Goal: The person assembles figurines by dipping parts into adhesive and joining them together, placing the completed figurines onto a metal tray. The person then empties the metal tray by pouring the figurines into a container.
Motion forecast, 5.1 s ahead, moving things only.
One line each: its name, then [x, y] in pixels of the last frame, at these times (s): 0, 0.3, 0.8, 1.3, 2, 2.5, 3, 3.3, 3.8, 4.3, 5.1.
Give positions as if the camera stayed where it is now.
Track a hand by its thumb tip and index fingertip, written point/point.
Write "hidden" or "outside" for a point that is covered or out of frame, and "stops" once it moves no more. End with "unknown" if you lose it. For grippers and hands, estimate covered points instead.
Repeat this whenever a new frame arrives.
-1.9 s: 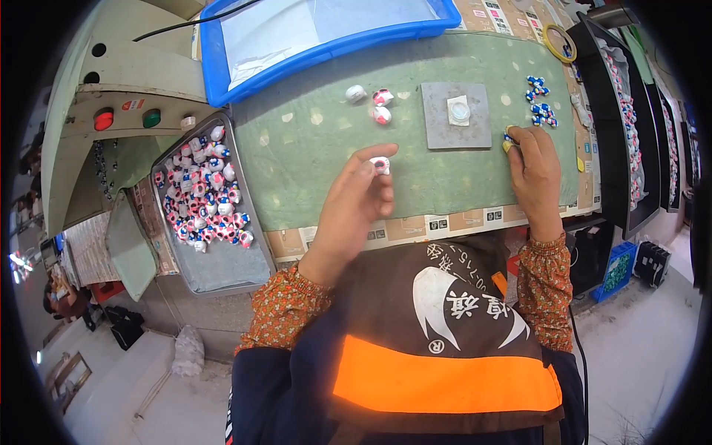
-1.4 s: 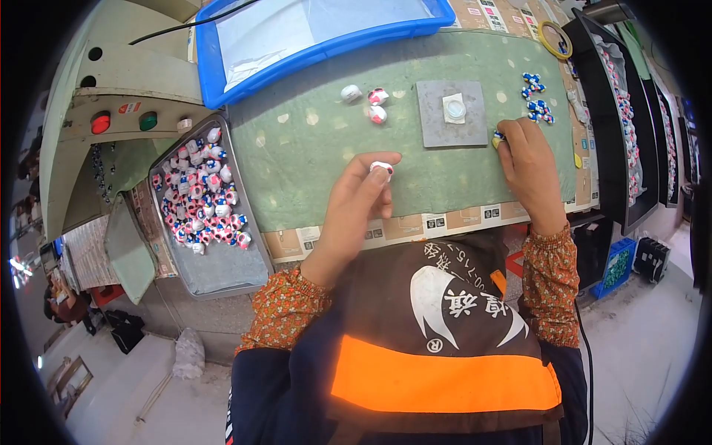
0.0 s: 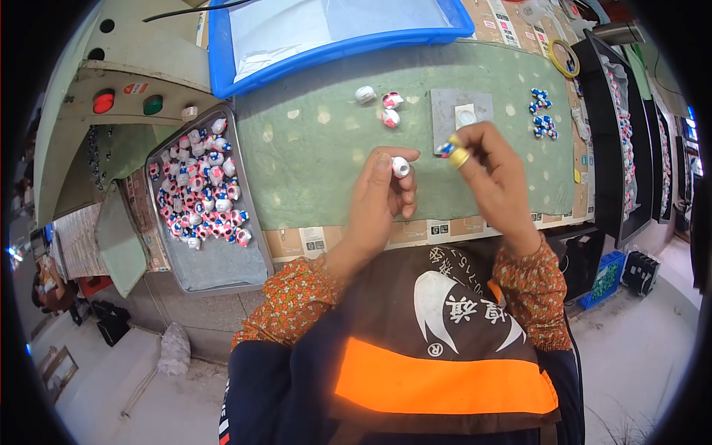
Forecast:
white and pink figurine head: [399, 167] [401, 169] [403, 179] [400, 176] [401, 177] [412, 172] [413, 176] [410, 179] [300, 154] hidden hidden
blue figurine body: [445, 149] [419, 173] [413, 179] [409, 179] [408, 181] [420, 182] [420, 186] [416, 185] [307, 164] hidden hidden
left hand: [383, 154]/[416, 157] [380, 156]/[408, 160] [390, 170]/[408, 172] [383, 165]/[405, 169] [386, 171]/[401, 169] [400, 170]/[415, 158] [403, 176]/[417, 164] [401, 178]/[414, 169] [282, 147]/[309, 146] [192, 172]/[184, 167] [395, 127]/[382, 120]
right hand: [460, 155]/[459, 146] [431, 180]/[433, 171] [421, 185]/[425, 181] [414, 186]/[419, 180] [413, 189]/[416, 183] [430, 195]/[436, 178] [431, 196]/[435, 180] [426, 196]/[429, 185] [519, 153]/[520, 144] [539, 136]/[544, 126] [539, 144]/[544, 133]

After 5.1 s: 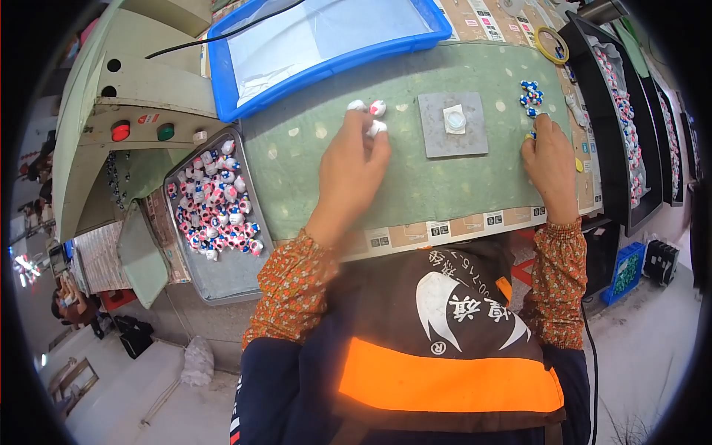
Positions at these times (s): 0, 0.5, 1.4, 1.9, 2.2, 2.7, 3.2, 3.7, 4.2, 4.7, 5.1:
white and pink figurine head: [377, 128] [388, 164] [384, 170] [394, 179] [398, 183] [395, 189] [392, 185] [217, 189] hidden hidden hidden
blue figurine body: [533, 133] [485, 131] [453, 127] [406, 178] [403, 184] [402, 196] [402, 194] [223, 193] hidden hidden hidden
left hand: [385, 135]/[372, 130] [384, 166]/[391, 164] [369, 163]/[399, 162] [374, 166]/[404, 169] [380, 175]/[404, 180] [386, 188]/[400, 188] [384, 182]/[396, 185] [204, 189]/[218, 175] [196, 221]/[187, 211] [238, 181]/[244, 162] [321, 162]/[334, 146]
right hand: [533, 137]/[537, 125] [492, 139]/[494, 131] [468, 132]/[465, 124] [420, 183]/[419, 175] [411, 189]/[415, 184] [408, 208]/[412, 195] [407, 200]/[412, 193] [448, 180]/[450, 161] [524, 152]/[525, 144] [558, 140]/[559, 132] [568, 144]/[567, 136]

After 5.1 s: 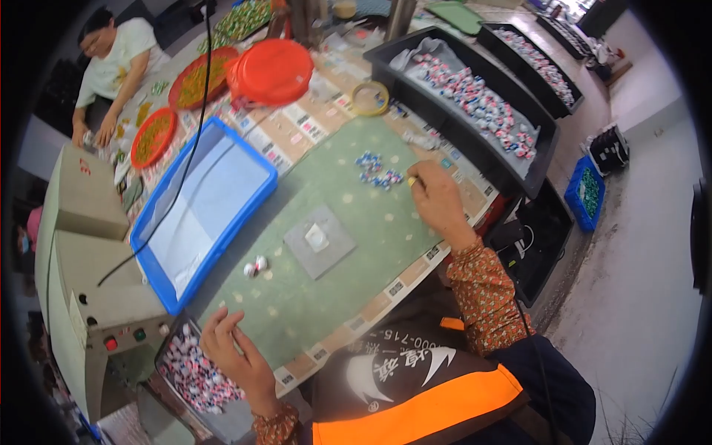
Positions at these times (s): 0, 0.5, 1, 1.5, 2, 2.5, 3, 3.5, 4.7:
white and pink figurine head: [261, 264] [261, 264] [261, 264] [260, 262] [272, 269] [290, 295] [291, 304] [304, 296] [307, 305]
blue figurine body: hidden hidden hidden [378, 195] [381, 205] [382, 204] [378, 206] [314, 242] [301, 312]
left hand: [236, 330]/[237, 317] [240, 329]/[245, 318] [244, 322]/[247, 312] [255, 270]/[250, 267] [277, 279]/[261, 271] [282, 301]/[283, 285] [278, 308]/[283, 292] [291, 306]/[301, 290] [282, 312]/[303, 303]
right hand: [417, 183]/[413, 176] [402, 186]/[399, 179] [386, 186]/[384, 179] [383, 199]/[380, 191] [387, 207]/[383, 197] [386, 208]/[384, 196] [382, 206]/[379, 196] [324, 239]/[317, 233] [308, 311]/[306, 306]

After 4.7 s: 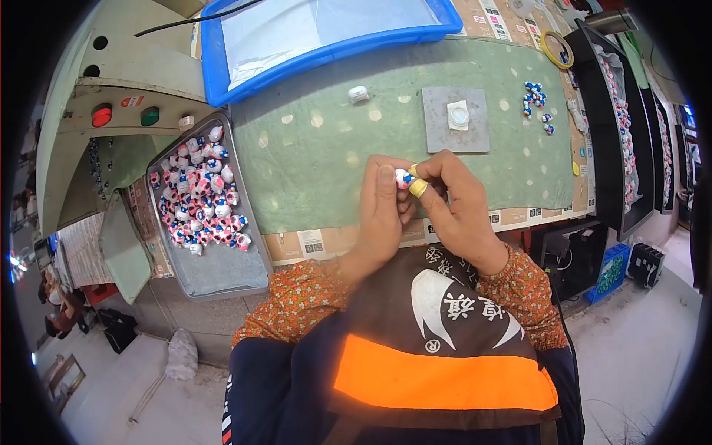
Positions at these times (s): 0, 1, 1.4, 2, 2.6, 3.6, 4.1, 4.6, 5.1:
white and pink figurine head: [402, 177] [355, 168] hidden hidden hidden hidden hidden hidden hidden
blue figurine body: [409, 180] [358, 170] hidden hidden hidden hidden hidden hidden hidden
white and pink figurine head: [358, 95] [358, 95] [358, 95] [358, 95] [370, 101] [401, 154] [399, 158] [395, 162] [395, 173]
blue figurine body: hidden hidden [551, 130] [548, 130] [535, 145] [475, 119] [459, 113] [429, 151] [403, 177]
left hand: [384, 166]/[409, 171] [333, 157]/[363, 161] [167, 199]/[179, 191] [306, 121]/[302, 113] [371, 105]/[373, 103] [389, 148]/[413, 146] [382, 143]/[410, 148] [376, 150]/[403, 154] [378, 163]/[402, 165]
right hand: [419, 184]/[421, 177] [444, 174]/[443, 162] [562, 142]/[563, 131] [550, 137]/[555, 127] [540, 152]/[540, 140] [489, 125]/[487, 112] [473, 119]/[468, 108] [442, 155]/[441, 145] [414, 183]/[417, 179]

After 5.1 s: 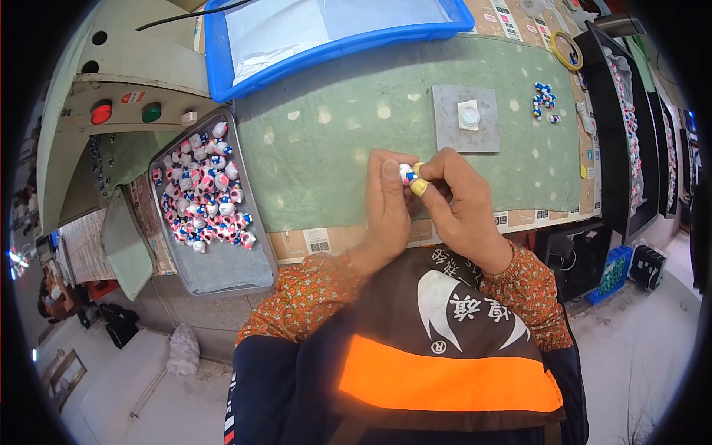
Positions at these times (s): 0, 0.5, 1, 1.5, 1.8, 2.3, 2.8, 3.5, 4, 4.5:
white and pink figurine head: [405, 172] [411, 172] [264, 157] hidden hidden hidden hidden hidden hidden hidden
blue figurine body: [413, 177] [417, 176] [268, 155] hidden hidden hidden hidden hidden hidden hidden
metal tray: [209, 205] [209, 205] [209, 205] [209, 205] [209, 205] [225, 216] [270, 247] [503, 202] [627, 145] [633, 143]
pile of assembled figurines: [201, 189] [201, 189] [201, 189] [201, 189] [201, 189] [212, 196] [244, 226] [525, 139] [654, 153] [658, 174]
left hand: [388, 163]/[412, 165] [393, 165]/[410, 166] [267, 166]/[257, 150] [174, 220]/[167, 206] [172, 280]/[158, 278] [196, 275]/[202, 267] [256, 308]/[256, 292] [346, 321]/[325, 254] [651, 95]/[636, 88] unknown
right hand: [424, 184]/[427, 180] [423, 183]/[424, 176] [452, 173]/[451, 170] [462, 185]/[461, 180] [459, 190]/[458, 184] [402, 239]/[399, 233] [365, 277]/[357, 271] [581, 330]/[578, 283] [654, 271]/[659, 246] [657, 241]/[654, 223]

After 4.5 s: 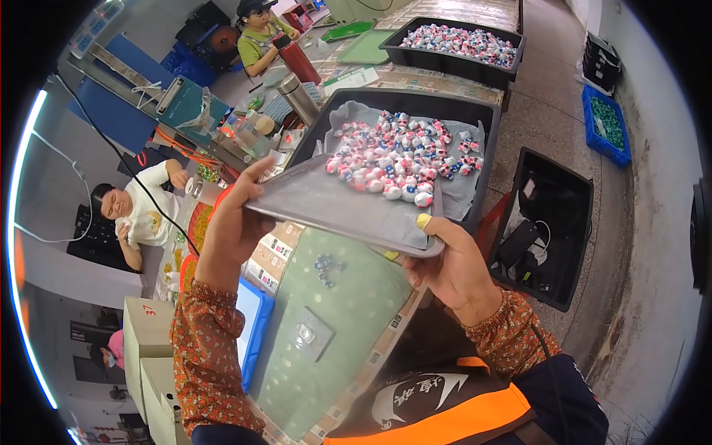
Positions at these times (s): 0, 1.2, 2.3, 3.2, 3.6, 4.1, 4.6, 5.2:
metal tray: [356, 198] [373, 96] [220, 360] [223, 394] [224, 408] [234, 436] [292, 439] [313, 433]
pile of assembled figurines: [384, 167] [419, 178] [419, 178] [380, 161] [383, 164] [385, 158] [369, 168] [369, 168]
left hand: [256, 187]/[275, 168] [259, 31]/[266, 57] [209, 418]/[216, 396] outside/[229, 427] outside/[232, 444] outside outside outside
right hand: [427, 219]/[405, 221] [444, 60]/[437, 53] [398, 119]/[399, 99] [411, 179]/[381, 165] [393, 133]/[363, 127] [418, 128]/[412, 129] [427, 133]/[427, 128] [400, 187]/[413, 179]

